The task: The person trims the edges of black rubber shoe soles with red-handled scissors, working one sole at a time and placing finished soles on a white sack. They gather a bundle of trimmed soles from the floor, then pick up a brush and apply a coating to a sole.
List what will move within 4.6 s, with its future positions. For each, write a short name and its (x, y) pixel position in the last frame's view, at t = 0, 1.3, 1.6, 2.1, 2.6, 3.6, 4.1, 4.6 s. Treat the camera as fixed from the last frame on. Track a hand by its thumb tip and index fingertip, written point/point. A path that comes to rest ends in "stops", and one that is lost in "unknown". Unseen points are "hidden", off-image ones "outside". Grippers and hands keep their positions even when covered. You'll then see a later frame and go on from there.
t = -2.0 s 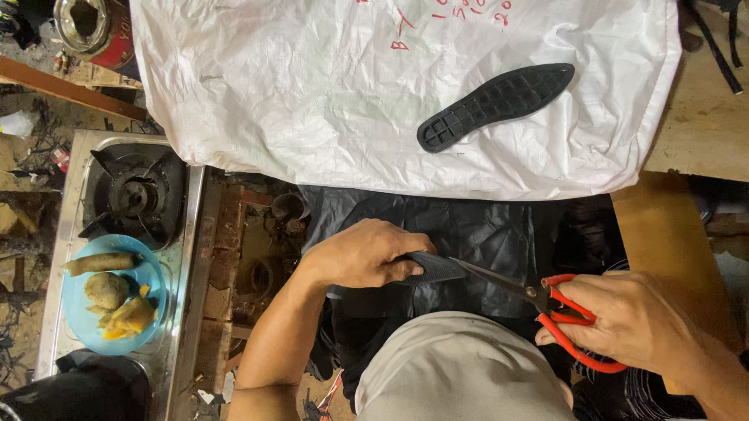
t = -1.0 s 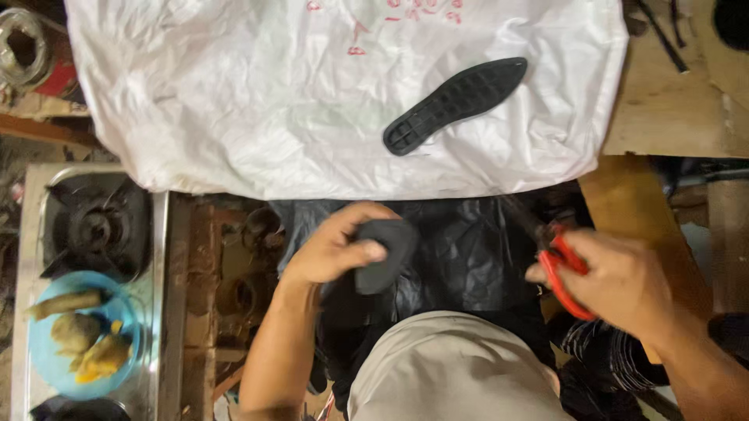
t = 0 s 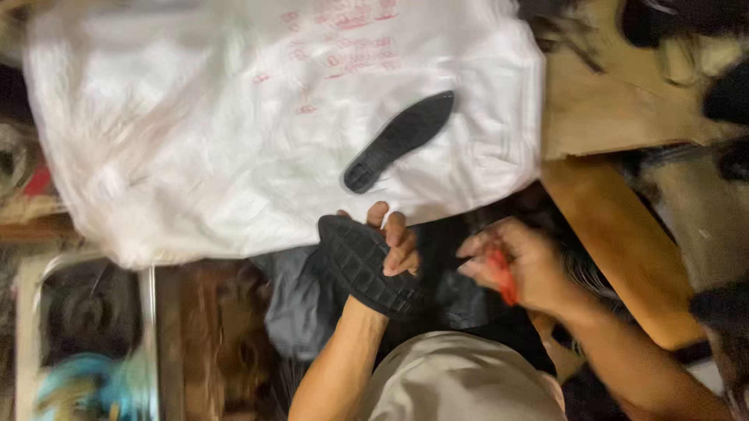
red-handled scissors: (500, 267) outside (662, 259) (488, 241) (426, 299) (441, 257) (427, 255) (424, 265)
black rubber sole: (399, 139) (415, 147) (413, 131) hidden hidden (336, 260) (359, 251) (365, 255)
left hand: (341, 220)/(379, 212) (397, 188)/(390, 164) (397, 164)/(387, 141) (395, 209)/(399, 194) (371, 238)/(373, 225) (327, 256)/(329, 242) (341, 243)/(333, 226) (350, 253)/(345, 236)
right hand: (468, 267)/(482, 241) outside (633, 274)/(668, 259) (479, 273)/(491, 250) (421, 324)/(433, 295) (439, 288)/(444, 266) (425, 291)/(434, 253) (419, 301)/(434, 272)

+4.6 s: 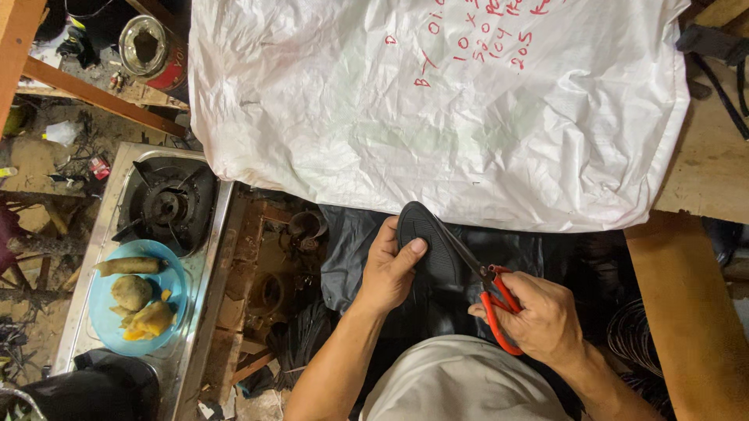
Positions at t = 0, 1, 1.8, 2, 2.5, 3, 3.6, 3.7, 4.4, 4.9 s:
red-handled scissors: (487, 278) (481, 283) (491, 281) (495, 286) (512, 295) (541, 290) (624, 261) (604, 268) (501, 277) (528, 295)
black rubber sole: (431, 248) (423, 248) (430, 264) (430, 266) (431, 273) (445, 294) (489, 266) (473, 252) (442, 254) (434, 257)
left hand: (420, 242)/(418, 224) (412, 241)/(410, 225) (425, 261)/(431, 247) (424, 263)/(431, 251) (428, 270)/(434, 259) (446, 297)/(453, 285) (421, 263)/(416, 240) (411, 243)/(404, 216) (432, 254)/(431, 228) (433, 266)/(440, 227)
right hand: (471, 309)/(495, 288) (468, 316)/(489, 291) (472, 319)/(502, 282) (479, 326)/(506, 288) (498, 337)/(526, 296) (525, 334)/(549, 298) (570, 284)/(580, 269) (556, 289)/(567, 273) (481, 317)/(512, 274) (513, 334)/(541, 297)

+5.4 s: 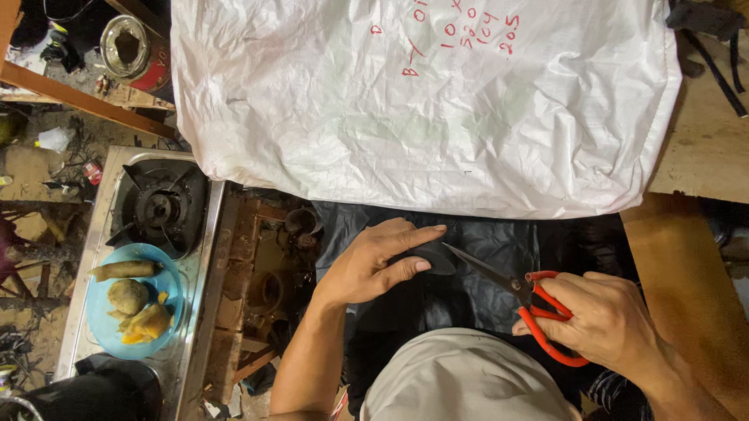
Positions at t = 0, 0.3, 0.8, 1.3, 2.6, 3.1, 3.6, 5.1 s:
red-handled scissors: (523, 288) (533, 265) (537, 264) (480, 332) outside outside outside outside
black rubber sole: (431, 258) (401, 261) (426, 263) (449, 383) outside outside outside outside
left hand: (426, 268)/(438, 229) (354, 202)/(411, 177) (394, 200)/(462, 183) (470, 311)/(493, 324) (446, 289)/(462, 266) (447, 288)/(458, 268) (449, 287)/(462, 267) (458, 291)/(468, 271)
right hand: (513, 330)/(539, 290) (517, 302)/(535, 278) (508, 281)/(530, 260) (489, 363)/(498, 338) outside outside outside outside

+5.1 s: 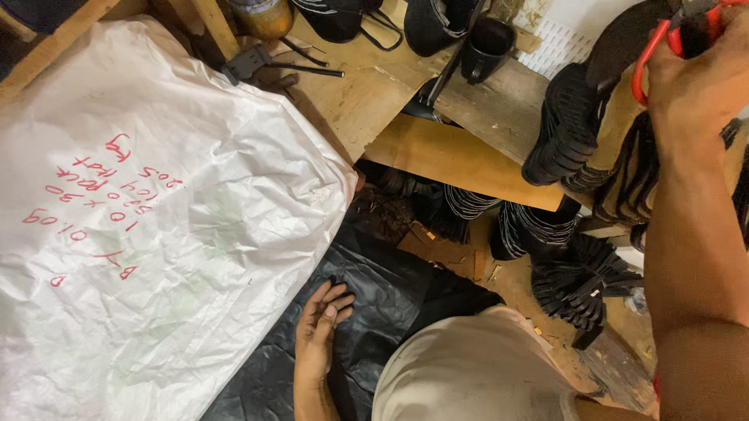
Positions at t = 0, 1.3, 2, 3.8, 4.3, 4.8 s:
red-handled scissors: (679, 26) (581, 102) (567, 109) hidden hidden hidden
black rubber sole: (626, 47) (561, 111) (557, 113) hidden hidden hidden
left hand: (332, 304)/(330, 282) (333, 304)/(332, 281) (337, 305)/(333, 281) outside outside outside
right hand: (666, 55)/(699, 34) (579, 126)/(610, 115) (554, 139)/(598, 116) unknown

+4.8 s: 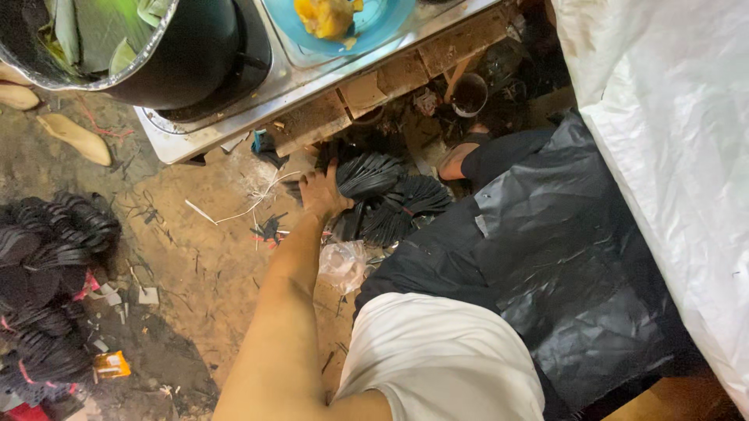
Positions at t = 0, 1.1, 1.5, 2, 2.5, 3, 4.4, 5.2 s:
red-handled scissors: hidden (554, 295) (551, 289) (501, 279) (484, 288) (468, 297) (535, 303) (648, 330)
large tied bundle of black soles: (367, 181) (354, 194) (355, 186) (365, 189) (382, 193) (362, 172) (357, 185) (359, 187)
left hand: (362, 203)/(335, 145) (323, 175)/(309, 172) (373, 195)/(310, 173) (368, 197)/(320, 168) (359, 209)/(379, 163) (337, 205)/(375, 143) (380, 175)/(328, 160) (393, 177)/(333, 152)

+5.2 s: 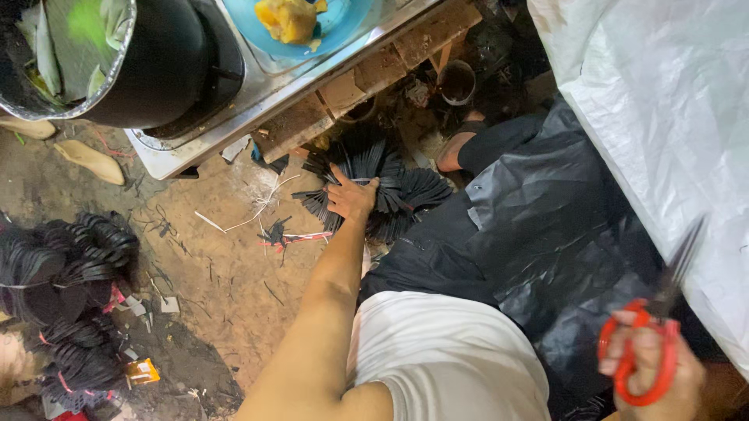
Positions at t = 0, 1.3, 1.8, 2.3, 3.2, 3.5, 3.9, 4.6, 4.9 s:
red-handled scissors: (655, 313) hidden hidden outside outside outside outside outside outside
large tied bundle of black soles: (353, 185) (379, 190) (379, 190) (379, 190) (379, 190) (379, 190) (379, 190) hidden hidden
bundle of black soles with loose strap: hidden hidden (337, 205) (437, 146) outside outside outside outside outside
left hand: (384, 172)/(320, 152) (353, 186)/(320, 152) (330, 215)/(321, 181) (422, 181)/(420, 108) (673, 1)/outside (661, 7)/outside outside outside (748, 182)/outside

